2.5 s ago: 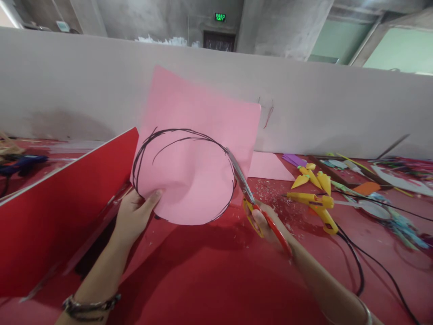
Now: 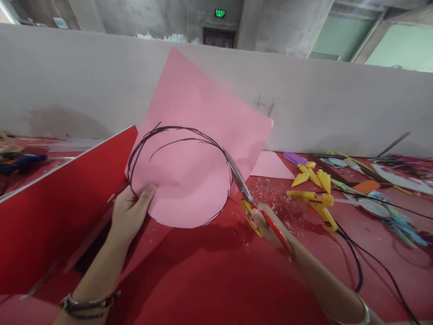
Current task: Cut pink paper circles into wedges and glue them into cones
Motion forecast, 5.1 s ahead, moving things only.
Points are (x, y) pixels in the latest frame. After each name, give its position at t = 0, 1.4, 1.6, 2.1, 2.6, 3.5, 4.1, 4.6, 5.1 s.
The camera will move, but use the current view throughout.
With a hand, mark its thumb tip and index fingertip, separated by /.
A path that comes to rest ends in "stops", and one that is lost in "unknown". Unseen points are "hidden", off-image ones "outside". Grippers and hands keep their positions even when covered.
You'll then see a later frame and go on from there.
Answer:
pink paper with drawn circle: (183, 169) (178, 168) (179, 171) (183, 177) (184, 178) (182, 182) (182, 183) (184, 188) (186, 192)
left hand: (151, 187)/(156, 182) (146, 179)/(148, 174) (147, 180)/(147, 177) (150, 182)/(154, 180) (150, 182)/(153, 180) (150, 183)/(153, 181) (150, 183)/(153, 182) (153, 185)/(151, 186) (156, 186)/(154, 189)
right hand: (247, 210)/(252, 219) (243, 217)/(248, 221) (245, 218)/(247, 222) (246, 213)/(251, 221) (247, 211)/(255, 220) (247, 216)/(254, 220) (245, 213)/(256, 220) (251, 218)/(257, 218) (252, 213)/(257, 222)

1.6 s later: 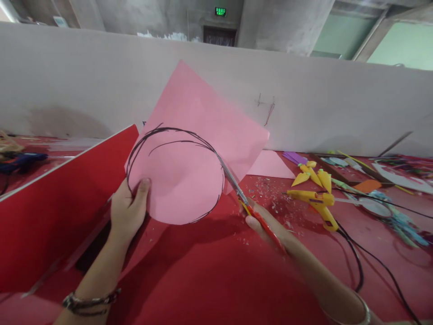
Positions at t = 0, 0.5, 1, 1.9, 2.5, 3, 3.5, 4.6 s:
pink paper with drawn circle: (179, 170) (183, 176) (184, 177) (182, 181) (182, 182) (184, 187) (186, 191) (185, 194)
left hand: (147, 179)/(147, 176) (150, 181)/(154, 179) (149, 181)/(153, 179) (150, 182)/(153, 180) (149, 182)/(153, 181) (153, 184)/(151, 186) (156, 185)/(154, 188) (160, 187)/(156, 189)
right hand: (245, 217)/(247, 221) (246, 212)/(251, 220) (247, 210)/(255, 220) (247, 215)/(254, 219) (245, 212)/(257, 219) (251, 217)/(257, 217) (252, 213)/(257, 221) (252, 218)/(254, 218)

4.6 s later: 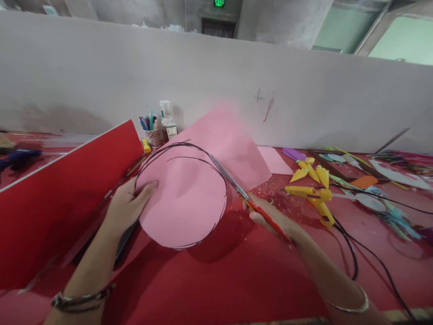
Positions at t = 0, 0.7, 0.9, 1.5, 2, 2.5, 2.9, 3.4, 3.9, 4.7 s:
pink paper with drawn circle: (183, 190) (184, 193) (187, 187) (191, 175) (195, 171) (184, 167) (184, 168) (187, 171) (186, 170) (187, 174)
left hand: (157, 182)/(153, 185) (157, 184)/(153, 185) (163, 184)/(158, 175) (161, 176)/(164, 175) (186, 193)/(181, 209) (171, 189)/(165, 211) (171, 190)/(161, 212) (174, 193)/(166, 209) (173, 191)/(165, 206) (173, 191)/(171, 192)
right hand: (250, 214)/(252, 214) (250, 209)/(257, 213) (250, 205)/(256, 213) (248, 202)/(247, 214) (248, 201)/(250, 217) (251, 205)/(247, 214) unknown

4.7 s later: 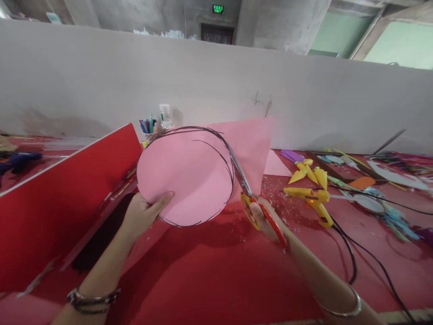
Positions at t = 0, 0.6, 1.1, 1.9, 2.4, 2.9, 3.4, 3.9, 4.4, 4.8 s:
pink paper with drawn circle: (186, 176) (181, 168) (184, 175) (181, 177) (182, 181) (179, 178) (177, 182) (179, 183) (177, 183) (178, 187)
left hand: (172, 193)/(170, 194) (162, 186)/(161, 190) (161, 185)/(161, 189) (161, 184)/(159, 187) (161, 186)/(159, 192) (152, 182)/(152, 185) (147, 180)/(149, 182) (148, 180)/(149, 186) (146, 180)/(145, 186) (147, 181)/(143, 191)

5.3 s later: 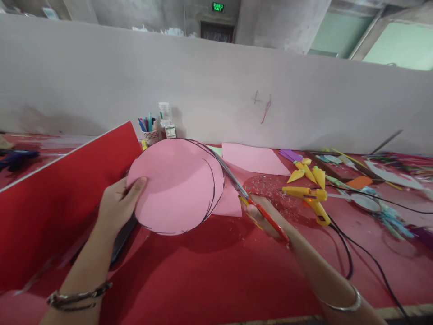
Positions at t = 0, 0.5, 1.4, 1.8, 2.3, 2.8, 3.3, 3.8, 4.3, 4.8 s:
pink paper with drawn circle: (175, 186) (174, 191) (174, 193) (175, 195) (175, 198) (175, 200) (175, 201) (174, 205) (174, 208) (173, 208)
left hand: (147, 180)/(143, 189) (144, 181)/(140, 189) (145, 181)/(141, 189) (146, 181)/(144, 188) (148, 182)/(146, 190) (150, 184)/(148, 191) (149, 185)/(146, 193) (150, 186)/(150, 192) (151, 189)/(148, 196) (152, 188)/(151, 196)
right hand: (247, 206)/(254, 212) (247, 210)/(250, 215) (245, 211)/(252, 213) (246, 208)/(252, 213) (243, 211)/(250, 214) (244, 209)/(251, 214) (243, 212)/(252, 214) (241, 211)/(252, 215) (241, 215)/(251, 215) (242, 212)/(252, 216)

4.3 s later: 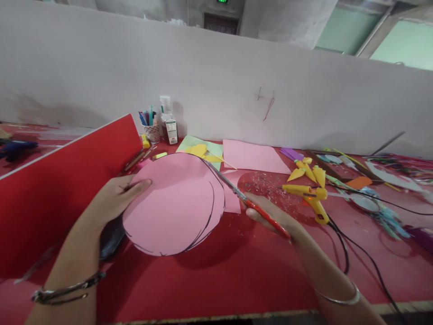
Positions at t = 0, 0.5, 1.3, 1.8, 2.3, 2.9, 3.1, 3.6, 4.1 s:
pink paper with drawn circle: (174, 202) (173, 202) (172, 203) (171, 202) (177, 208) (177, 206) (177, 206) (171, 176) (158, 154)
red and yellow scissors: (244, 197) (244, 197) (246, 196) (244, 198) (242, 199) (241, 199) (241, 199) (245, 191) (232, 205)
left hand: (151, 182)/(148, 189) (153, 182)/(151, 190) (151, 183)/(147, 191) (145, 176)/(155, 181) (159, 186)/(155, 194) (159, 185)/(158, 192) (160, 185)/(157, 193) (144, 173)/(144, 178) (133, 166)/(137, 173)

